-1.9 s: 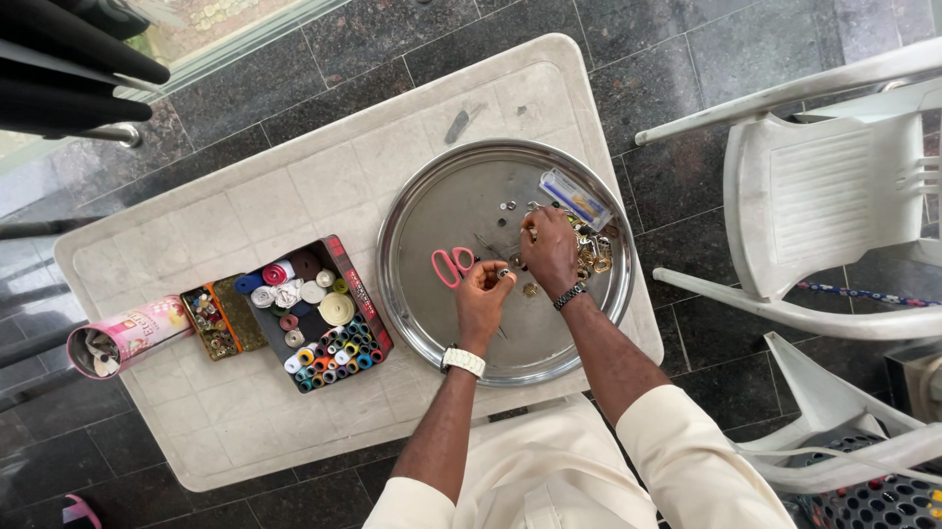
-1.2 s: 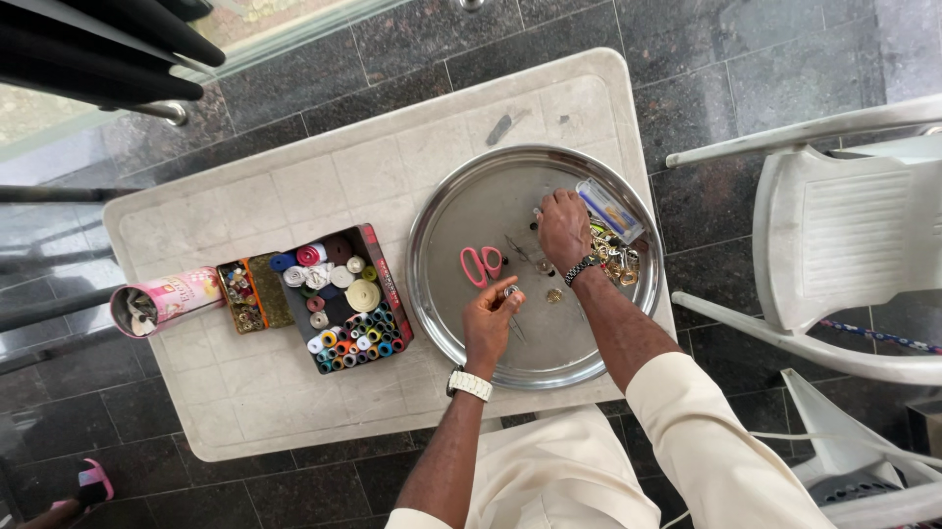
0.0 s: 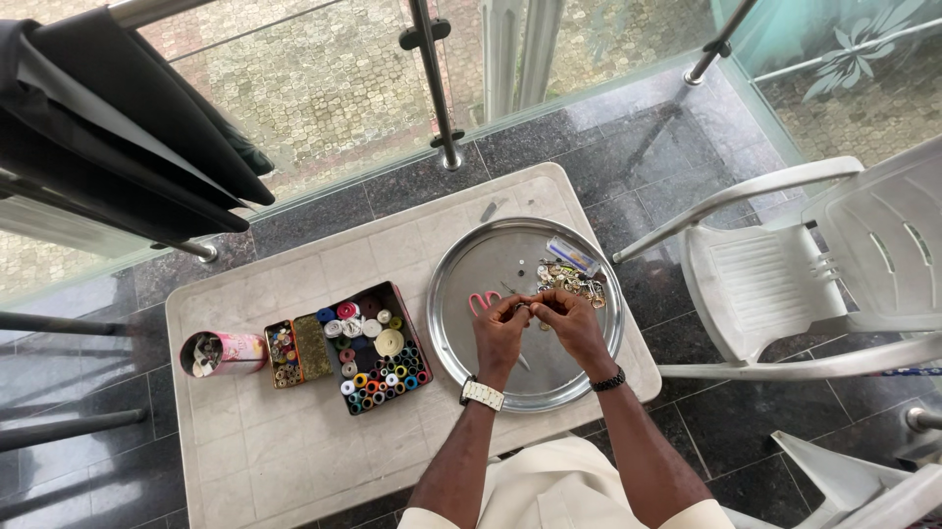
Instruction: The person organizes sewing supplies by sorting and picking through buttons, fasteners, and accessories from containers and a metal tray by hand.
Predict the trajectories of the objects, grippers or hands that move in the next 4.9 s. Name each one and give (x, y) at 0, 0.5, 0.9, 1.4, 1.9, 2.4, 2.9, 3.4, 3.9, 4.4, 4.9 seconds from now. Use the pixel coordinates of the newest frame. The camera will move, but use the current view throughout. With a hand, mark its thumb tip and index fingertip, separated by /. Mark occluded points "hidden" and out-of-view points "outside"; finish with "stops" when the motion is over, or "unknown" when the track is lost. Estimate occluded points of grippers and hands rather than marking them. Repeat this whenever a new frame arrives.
small silver metal button: hidden (509, 329) hidden hidden hidden hidden hidden hidden hidden hidden (227, 432)
small round metal button: hidden (530, 318) hidden hidden hidden hidden hidden hidden hidden hidden (242, 415)
left hand: (528, 307)/(532, 297) (509, 329)/(515, 323) (503, 351)/(510, 338) (488, 387)/(495, 376) (481, 400)/(483, 387) (452, 403)/(452, 386) (385, 426)/(380, 414) (295, 454)/(292, 439) (241, 484)/(238, 463) (241, 459)/(238, 442) (232, 430)/(232, 419)
right hand: (536, 307)/(532, 303) (528, 328)/(527, 318) (513, 353)/(509, 340) (497, 409)/(489, 387) (488, 405)/(486, 394) (458, 413)/(447, 399) (396, 425)/(386, 415) (299, 460)/(289, 449) (235, 480)/(234, 470) (237, 454)/(235, 444) (244, 414)/(246, 407)

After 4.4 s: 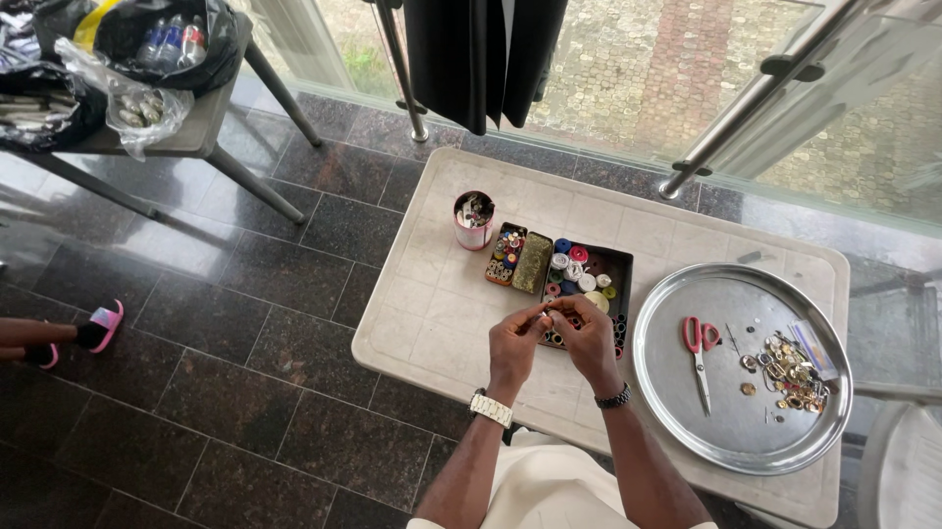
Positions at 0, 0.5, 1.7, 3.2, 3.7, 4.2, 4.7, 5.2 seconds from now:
small silver metal button: hidden (519, 287) (501, 255) (505, 261) hidden hidden hidden hidden
small round metal button: hidden (543, 284) (527, 239) (514, 251) (525, 254) hidden hidden hidden
left hand: (550, 319)/(546, 303) (530, 289)/(525, 280) (506, 258)/(505, 253) (504, 261)/(503, 250) (508, 261)/(507, 251) (506, 264)/(505, 253) (506, 266)/(505, 256) (511, 269)/(515, 248)
right hand: (554, 313)/(553, 305) (546, 284)/(545, 280) (529, 241)/(530, 239) (517, 251)/(520, 252) (525, 253)/(527, 254) stops

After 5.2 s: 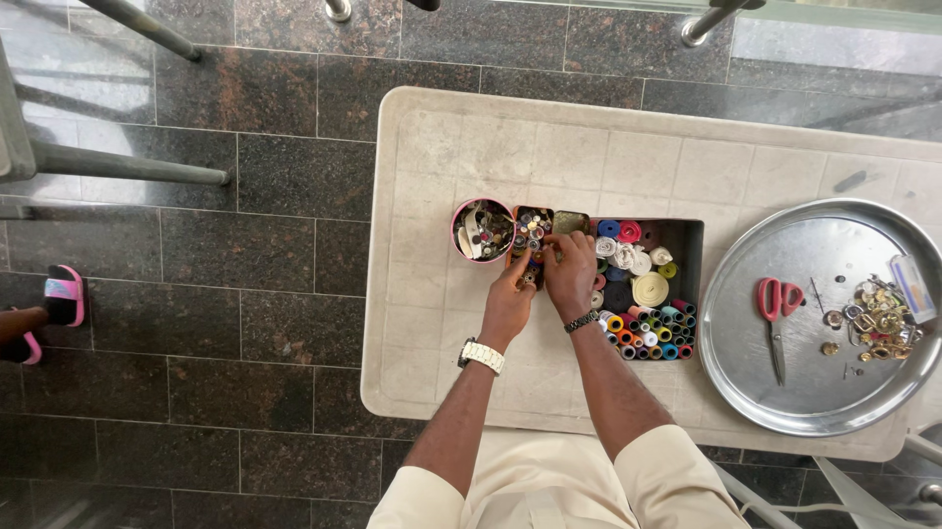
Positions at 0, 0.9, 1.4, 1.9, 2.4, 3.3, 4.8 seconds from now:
left hand: (532, 283)/(529, 245) (536, 297)/(533, 264) (588, 358)/(591, 321) (692, 421)/(704, 385) (756, 467)/(772, 430) (806, 477)/(833, 442) outside
right hand: (545, 247)/(548, 239) (559, 280)/(556, 266) (608, 359)/(603, 329) (715, 435)/(724, 403) (782, 487)/(799, 456) (838, 497)/(868, 471) outside

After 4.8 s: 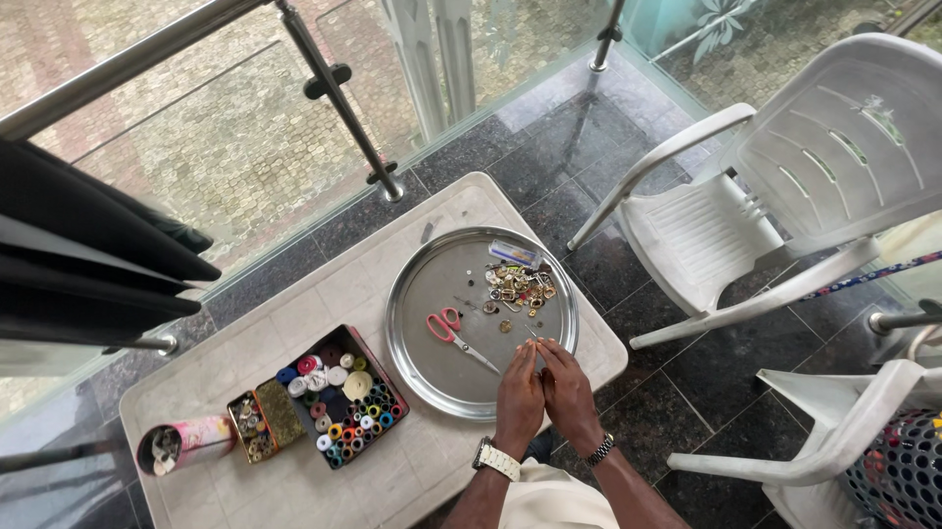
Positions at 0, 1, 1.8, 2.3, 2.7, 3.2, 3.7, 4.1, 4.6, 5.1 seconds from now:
small silver snap fastener: hidden hidden hidden hidden (551, 282) (555, 293) (537, 317) (530, 331) (516, 345) (507, 353)
left hand: (534, 373)/(532, 344) (537, 329)/(535, 310) (529, 311)/(519, 295) (518, 317)/(507, 302) (512, 317)/(502, 301) (507, 323)/(498, 306) (529, 319)/(527, 318) (528, 331)/(532, 333) (515, 341)/(515, 341) (507, 349)/(508, 349)
right hand: (545, 372)/(541, 344) (548, 317)/(546, 304) (553, 269)/(545, 265) (552, 276)/(545, 267) (550, 283)/(555, 276) (553, 296)/(555, 291) (536, 322)/(539, 313) (532, 334)/(530, 324) (525, 323)/(524, 319) (507, 327)/(501, 313)

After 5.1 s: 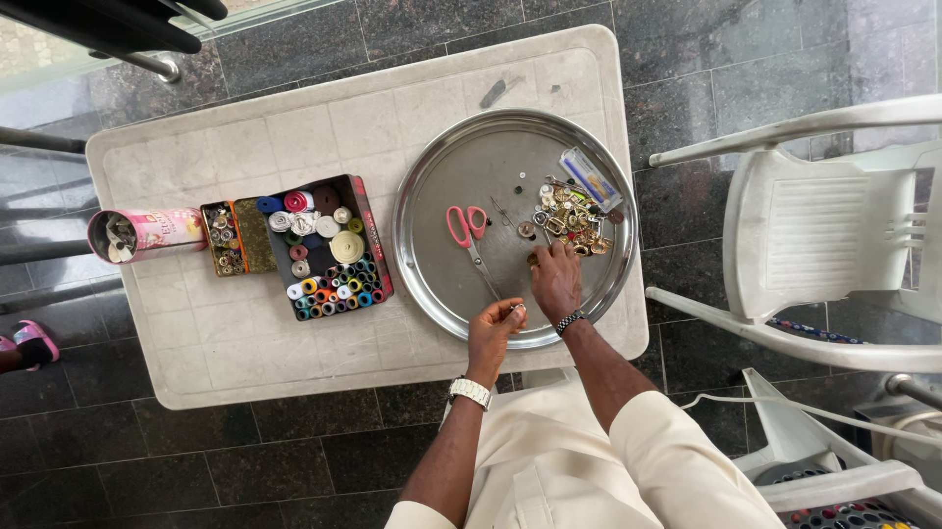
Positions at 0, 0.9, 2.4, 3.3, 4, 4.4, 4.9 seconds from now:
small silver snap fastener: (518, 309) (523, 331) (382, 433) (337, 466) (362, 455) (363, 465) (308, 475)
left hand: (520, 308)/(522, 301) (533, 345)/(529, 321) (374, 462)/(377, 438) (330, 475)/(337, 449) (361, 475)/(360, 443) (366, 482)/(361, 454) (313, 482)/(306, 458)
right hand: (534, 269)/(535, 250) (550, 316)/(546, 308) (403, 428)/(399, 409) (346, 478)/(337, 454) (372, 464)/(366, 443) (377, 476)/(365, 454) (318, 485)/(305, 467)

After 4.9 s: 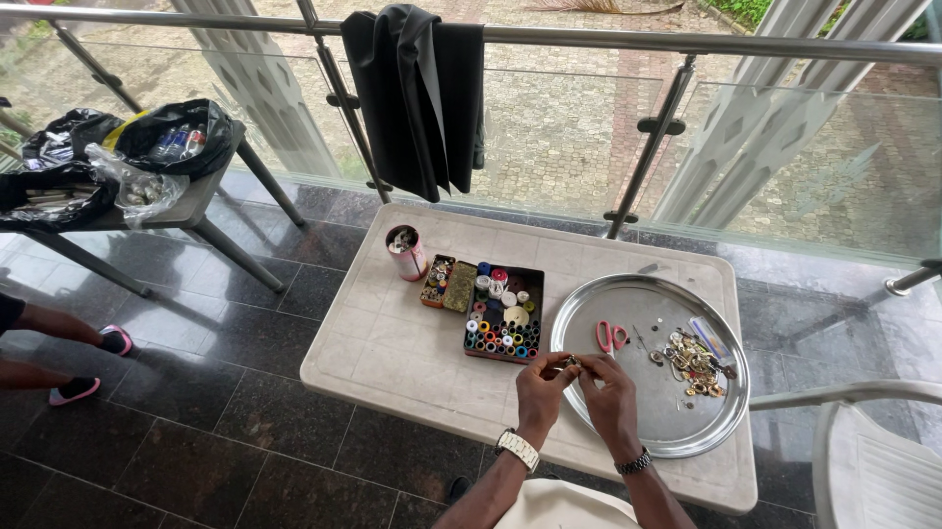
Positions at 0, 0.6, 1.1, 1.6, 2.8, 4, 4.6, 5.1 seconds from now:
small silver snap fastener: (573, 363) (502, 347) (467, 337) (452, 321) (421, 308) (431, 294) (438, 301) hidden
left hand: (575, 367)/(571, 355) (501, 350)/(500, 343) (466, 343)/(465, 334) (455, 325)/(445, 309) (412, 304)/(413, 297) (423, 292)/(425, 289) (434, 307)/(437, 299) (431, 308)/(433, 301)
right hand: (579, 370)/(576, 355) (506, 356)/(507, 346) (469, 346)/(476, 333) (466, 327)/(463, 321) (428, 316)/(429, 315) (435, 301)/(441, 300) stops

